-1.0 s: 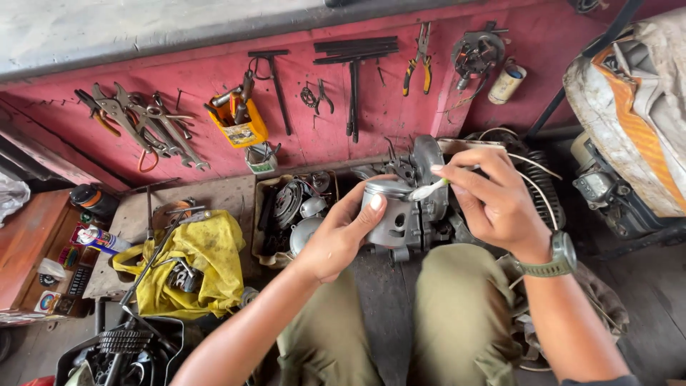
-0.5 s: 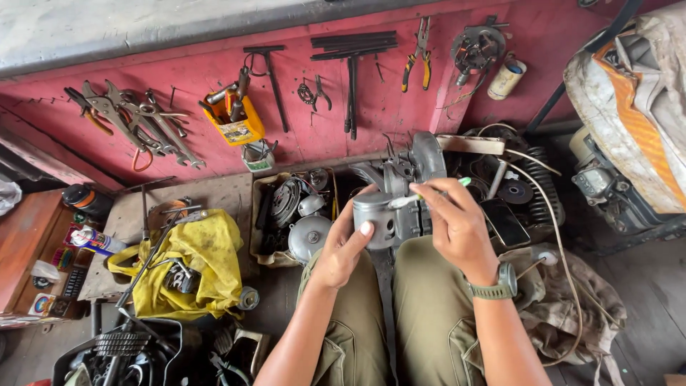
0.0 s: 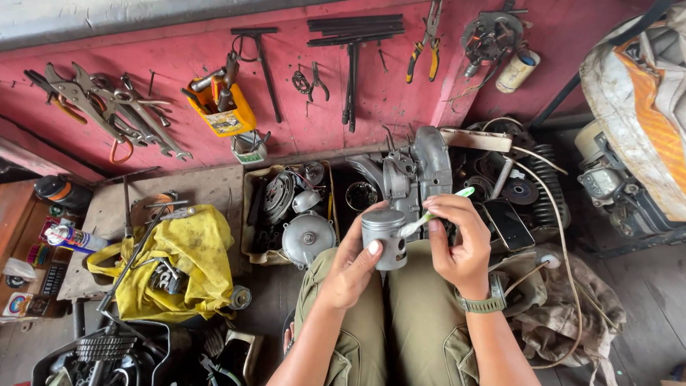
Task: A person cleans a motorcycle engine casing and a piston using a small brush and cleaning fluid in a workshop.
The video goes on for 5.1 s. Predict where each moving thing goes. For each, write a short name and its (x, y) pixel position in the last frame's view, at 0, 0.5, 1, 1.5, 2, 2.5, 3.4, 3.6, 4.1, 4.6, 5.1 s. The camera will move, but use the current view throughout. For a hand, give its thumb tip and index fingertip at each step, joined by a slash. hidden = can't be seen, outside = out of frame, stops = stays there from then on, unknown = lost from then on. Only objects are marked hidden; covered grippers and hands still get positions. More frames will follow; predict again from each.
green and white toothbrush: (436, 212) (436, 201) (422, 210) (432, 202) (419, 211) (419, 213) (428, 212) (434, 211) (441, 211) stops
left hand: (376, 241)/(381, 202) (359, 220)/(392, 208) (357, 217)/(390, 204) (354, 223)/(383, 205) (354, 216)/(388, 209) (354, 217)/(386, 203) (366, 233)/(380, 203) (371, 239)/(380, 204) (372, 244)/(379, 206) stops
right hand: (434, 215)/(429, 209) (430, 205)/(428, 205) (416, 213)/(413, 212) (428, 206)/(426, 204) (412, 216)/(412, 210) (413, 218)/(407, 210) (415, 227)/(415, 209) (418, 231)/(415, 209) (420, 235)/(419, 208) (418, 238)/(420, 212) (415, 241)/(419, 215)

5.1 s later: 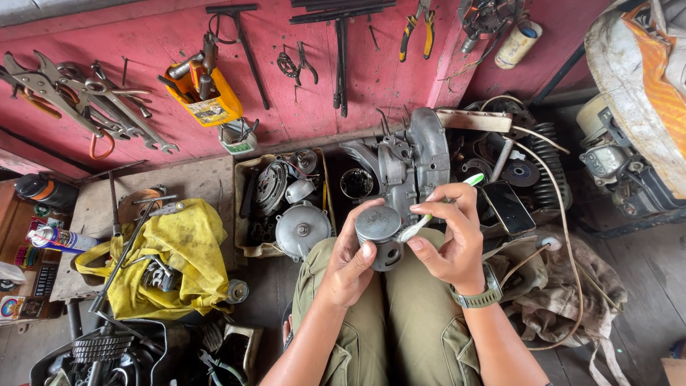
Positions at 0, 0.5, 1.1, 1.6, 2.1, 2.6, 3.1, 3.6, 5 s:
left hand: (368, 242)/(376, 199) (367, 242)/(378, 200) (366, 242)/(378, 201) (359, 244)/(382, 204) (359, 241)/(376, 212) (357, 236)/(377, 209) (380, 249)/(383, 210) (367, 250)/(386, 205) (373, 247)/(387, 200)
right hand: (410, 238)/(413, 210) (411, 238)/(414, 210) (410, 239)/(415, 211) (416, 229)/(420, 205) (412, 236)/(417, 211) (408, 240)/(415, 212) (416, 229)/(420, 206) (419, 222)/(424, 201) (419, 231)/(418, 203)

